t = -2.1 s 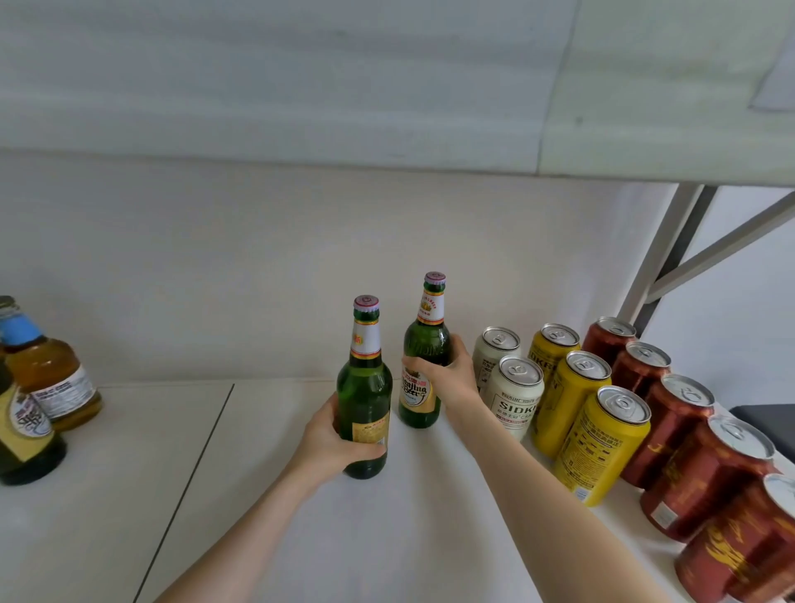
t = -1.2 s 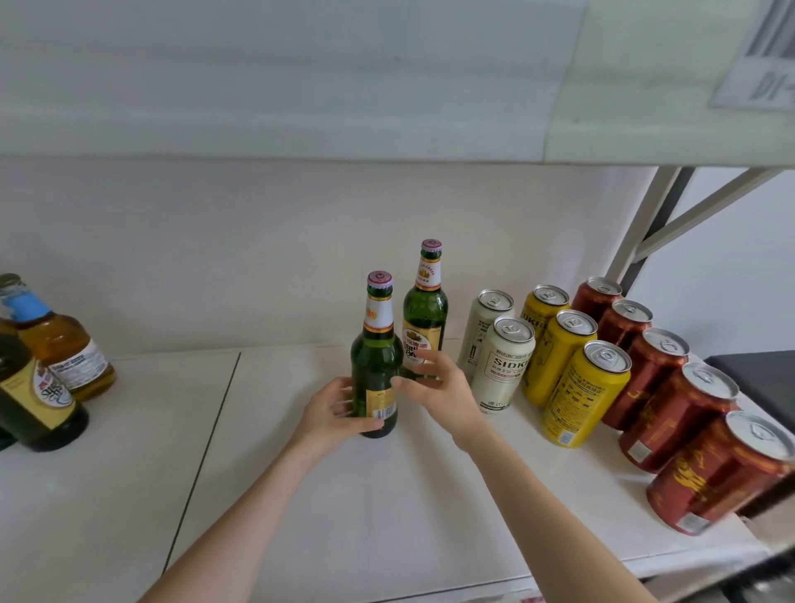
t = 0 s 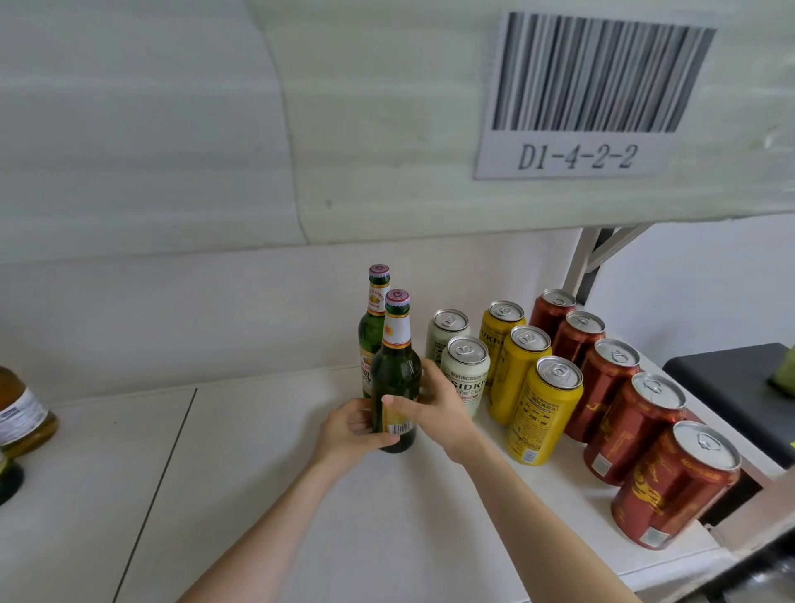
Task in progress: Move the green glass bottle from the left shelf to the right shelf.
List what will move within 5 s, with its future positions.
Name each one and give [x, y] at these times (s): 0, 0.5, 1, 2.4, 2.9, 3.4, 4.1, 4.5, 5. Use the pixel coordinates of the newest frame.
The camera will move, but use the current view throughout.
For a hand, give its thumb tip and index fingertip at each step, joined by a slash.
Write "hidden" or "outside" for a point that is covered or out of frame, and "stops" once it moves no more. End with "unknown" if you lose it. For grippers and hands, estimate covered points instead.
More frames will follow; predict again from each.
green glass beer bottle: [6, 479] [6, 479] [6, 479] [6, 479] [6, 479] [6, 479] outside outside outside
left hand: [395, 442]/[379, 409] [390, 437]/[377, 408] [327, 456]/[314, 420] outside outside outside outside outside outside
right hand: [383, 397]/[400, 360] [380, 393]/[400, 358] [402, 418]/[424, 384] outside outside outside outside outside outside

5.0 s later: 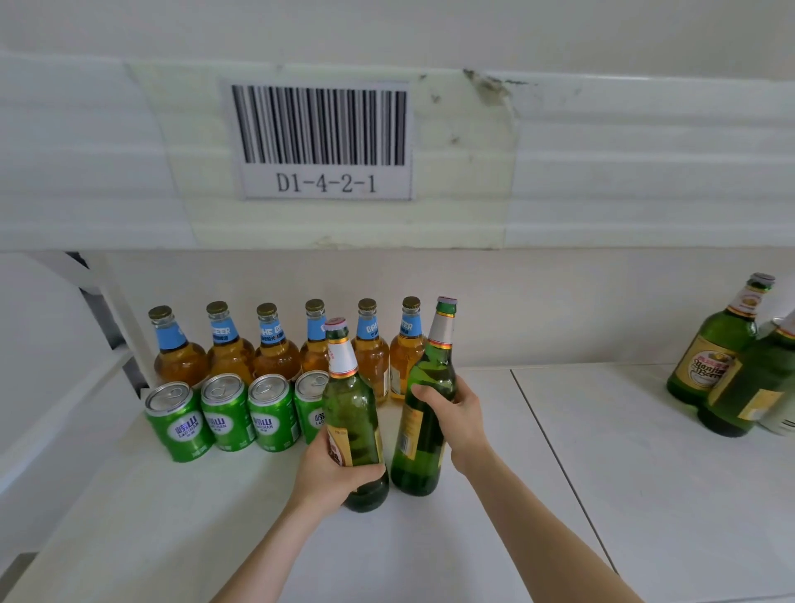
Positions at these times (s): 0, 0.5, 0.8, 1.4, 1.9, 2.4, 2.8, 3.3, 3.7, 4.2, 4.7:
green glass beer bottle: [426, 404] [444, 422] [468, 448] [635, 541] [769, 545] outside outside outside outside outside outside
green glass beer bottle: [353, 421] [336, 436] [360, 459] [523, 566] [689, 557] [791, 500] outside outside [787, 441] [772, 445] [768, 445]
left hand: [386, 472]/[359, 428] [370, 483]/[348, 442] [393, 512]/[369, 465] outside/[509, 558] outside/[646, 547] outside/[736, 495] outside outside/[775, 459] outside/[739, 443] outside/[725, 444] [787, 517]/[721, 465]
right hand: [411, 386]/[426, 372] [430, 397]/[442, 388] [451, 425]/[465, 414] [618, 522]/[625, 501] [761, 519]/[757, 499] outside outside outside outside outside outside

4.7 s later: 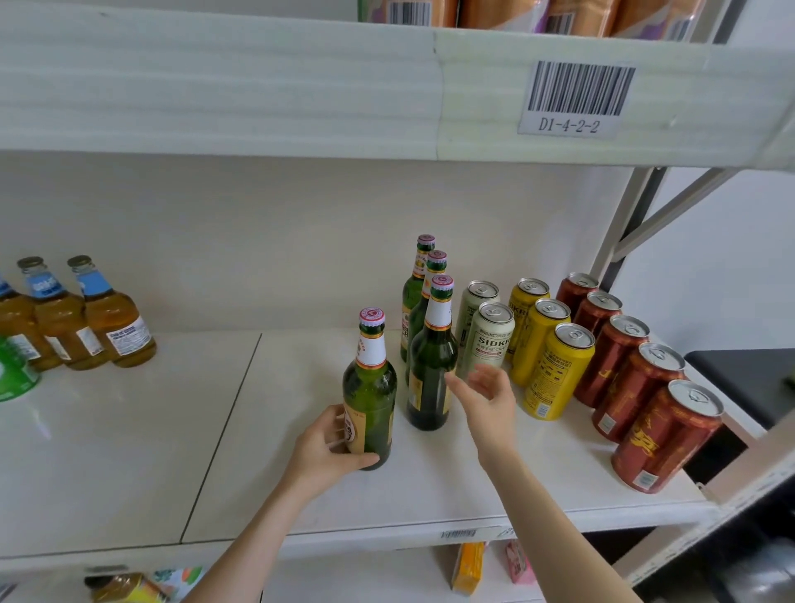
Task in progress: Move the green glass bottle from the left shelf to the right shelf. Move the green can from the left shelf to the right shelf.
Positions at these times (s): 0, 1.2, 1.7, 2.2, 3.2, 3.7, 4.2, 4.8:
green glass beer bottle: [369, 395] [444, 417] [441, 405] [439, 399] [443, 407] stops
left hand: [377, 461]/[358, 416] [452, 491]/[428, 438] [448, 474]/[425, 427] [447, 469]/[424, 420] [313, 548]/[306, 491] [192, 541]/[196, 480] [58, 525]/[68, 464] outside
right hand: [445, 375]/[469, 366] [448, 442]/[455, 401] [443, 424]/[451, 390] [444, 418]/[451, 385] [412, 522]/[429, 465] [271, 524]/[297, 460] [152, 510]/[184, 451] [18, 453]/[54, 403]

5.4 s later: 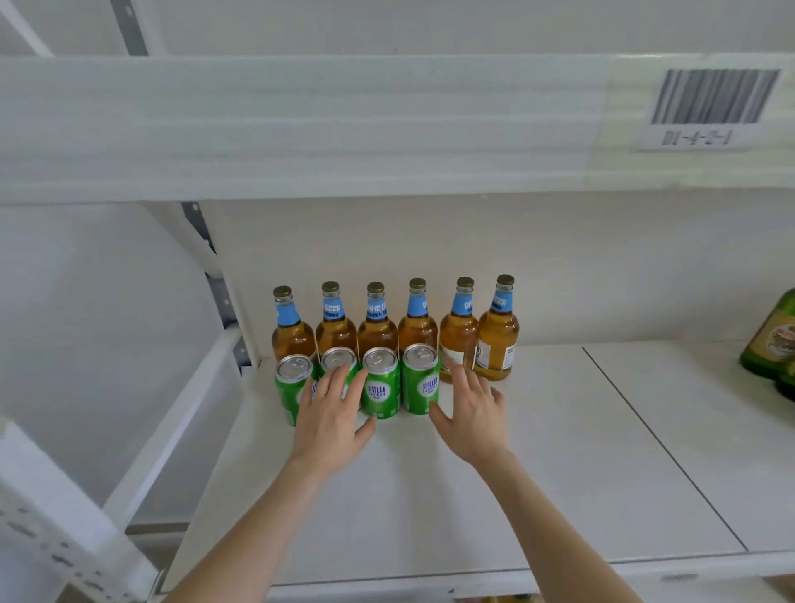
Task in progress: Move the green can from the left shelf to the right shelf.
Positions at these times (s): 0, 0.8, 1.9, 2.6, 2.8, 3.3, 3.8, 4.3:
green beer can: [421, 379] [425, 383] [475, 474] [702, 515] [749, 516] outside outside [794, 383]
green beer can: [380, 382] [386, 388] [400, 482] [612, 523] [659, 520] [723, 450] outside [760, 388]
left hand: [373, 418]/[360, 372] [393, 404]/[390, 356] [416, 513]/[409, 438] [645, 558]/[617, 467] [692, 556]/[664, 468] [751, 475]/[724, 409] outside/[793, 380] [782, 402]/[752, 356]
right hand: [428, 400]/[447, 359] [408, 394]/[428, 358] [454, 474]/[484, 433] [679, 513]/[709, 466] [727, 512]/[757, 470] [780, 452]/outside outside [776, 382]/[789, 355]

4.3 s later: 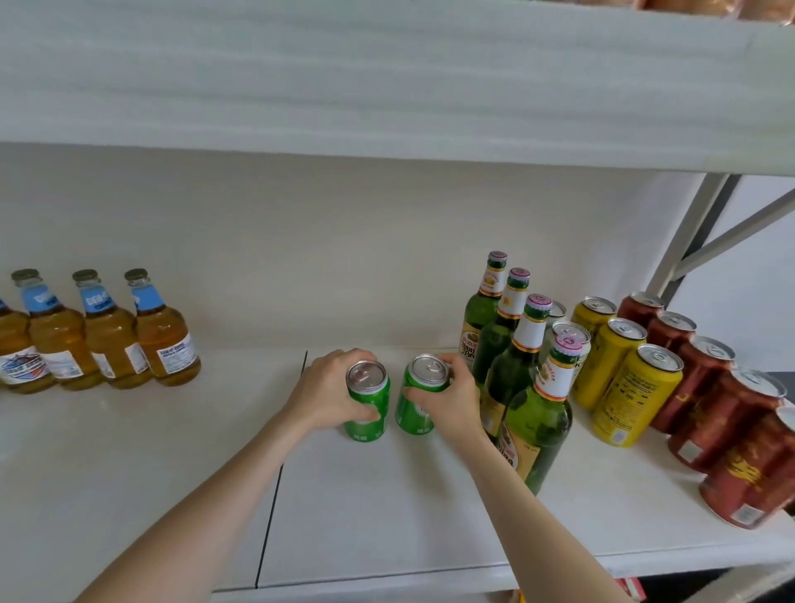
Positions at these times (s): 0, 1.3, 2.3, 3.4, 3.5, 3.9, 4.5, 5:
green beer can: [422, 394] [423, 359] stops
green beer can: [366, 400] [376, 383] [434, 405] [431, 388] stops
left hand: [375, 416]/[375, 365] [364, 421]/[368, 375] [422, 443]/[420, 400] [400, 423]/[397, 391] [387, 429]/[381, 397] [323, 507]/[317, 458] [190, 558]/[191, 493] outside
right hand: [403, 393]/[430, 365] [424, 373]/[448, 362] [439, 398]/[448, 389] [443, 400]/[449, 391] [440, 414]/[451, 404] [407, 497]/[429, 451] [278, 563]/[317, 497] outside/[118, 522]

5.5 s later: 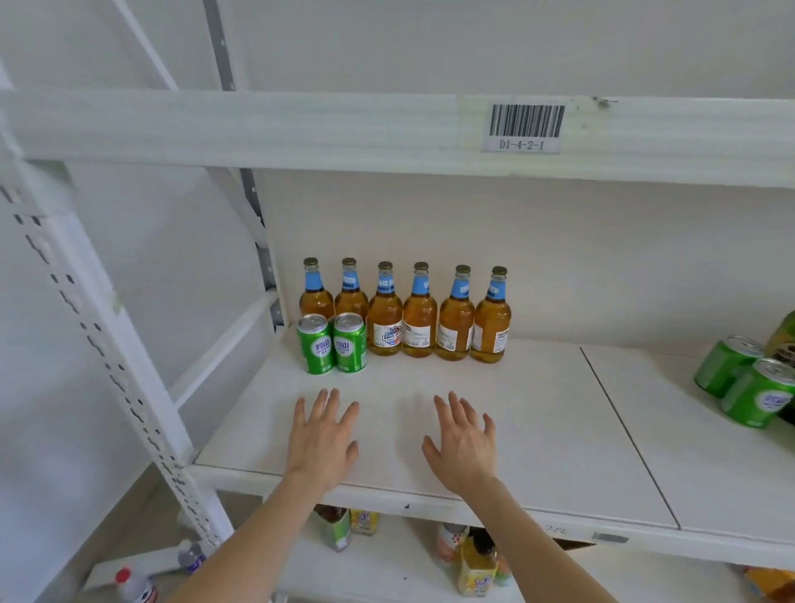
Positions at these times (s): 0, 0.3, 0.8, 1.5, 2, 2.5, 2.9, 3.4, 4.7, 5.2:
green beer can: [349, 342] [349, 342] [349, 342] [352, 345] [357, 363] [354, 393] [382, 433] [494, 489] outside outside
green beer can: [316, 343] [316, 343] [316, 343] [315, 344] [299, 364] [277, 395] [300, 426] [408, 487] [760, 490] [784, 467]
left hand: [357, 435]/[355, 396] [301, 400]/[299, 365] [297, 364]/[291, 334] [326, 362]/[318, 331] [312, 382]/[302, 359] [290, 413]/[287, 386] [314, 446]/[310, 413] [427, 516]/[410, 461] outside/[725, 462] outside/[752, 450]
right hand: [424, 430]/[437, 391] [362, 394]/[379, 359] [338, 349]/[364, 319] [336, 341]/[356, 321] [344, 358]/[366, 336] [336, 381]/[364, 362] [364, 419]/[393, 401] [477, 476]/[512, 448] outside outside

